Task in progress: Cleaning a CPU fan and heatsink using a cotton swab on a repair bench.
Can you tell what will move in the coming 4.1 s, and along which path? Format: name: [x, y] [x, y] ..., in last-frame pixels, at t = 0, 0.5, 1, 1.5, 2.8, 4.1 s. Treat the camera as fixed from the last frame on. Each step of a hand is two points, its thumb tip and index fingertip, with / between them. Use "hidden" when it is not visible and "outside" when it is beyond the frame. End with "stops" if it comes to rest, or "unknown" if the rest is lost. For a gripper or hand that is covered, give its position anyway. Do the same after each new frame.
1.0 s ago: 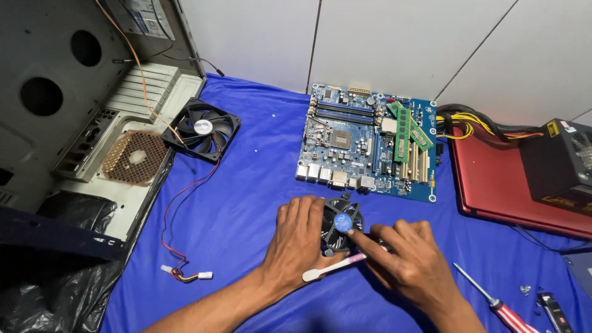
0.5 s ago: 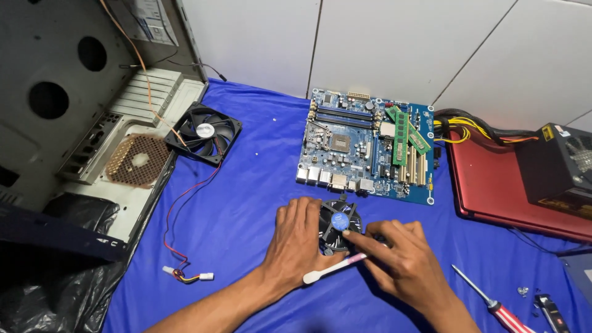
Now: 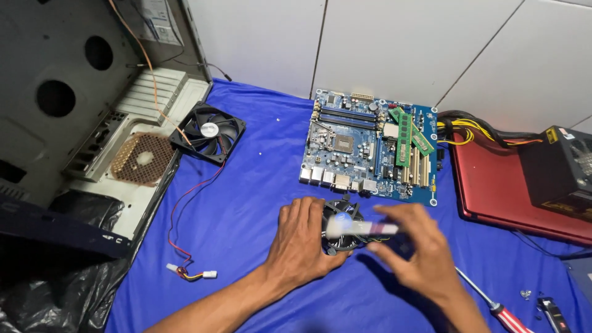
CPU cooler fan with heatsink: [340, 227] [340, 224] [339, 226] [338, 225] [341, 235] [339, 243]
white and pink swab-like cleaning brush: [370, 228] [389, 209] [372, 217] [407, 267] [383, 267] [398, 256]
left hand: [350, 248]/[322, 205] [350, 248]/[322, 208] [351, 250]/[322, 211] [350, 253]/[331, 194] [343, 260]/[350, 214] [345, 284]/[351, 196]
right hand: [369, 247]/[375, 211] [404, 212]/[402, 210] [388, 224]/[389, 218] [423, 279]/[422, 274] [409, 290]/[398, 277] [417, 277]/[407, 265]

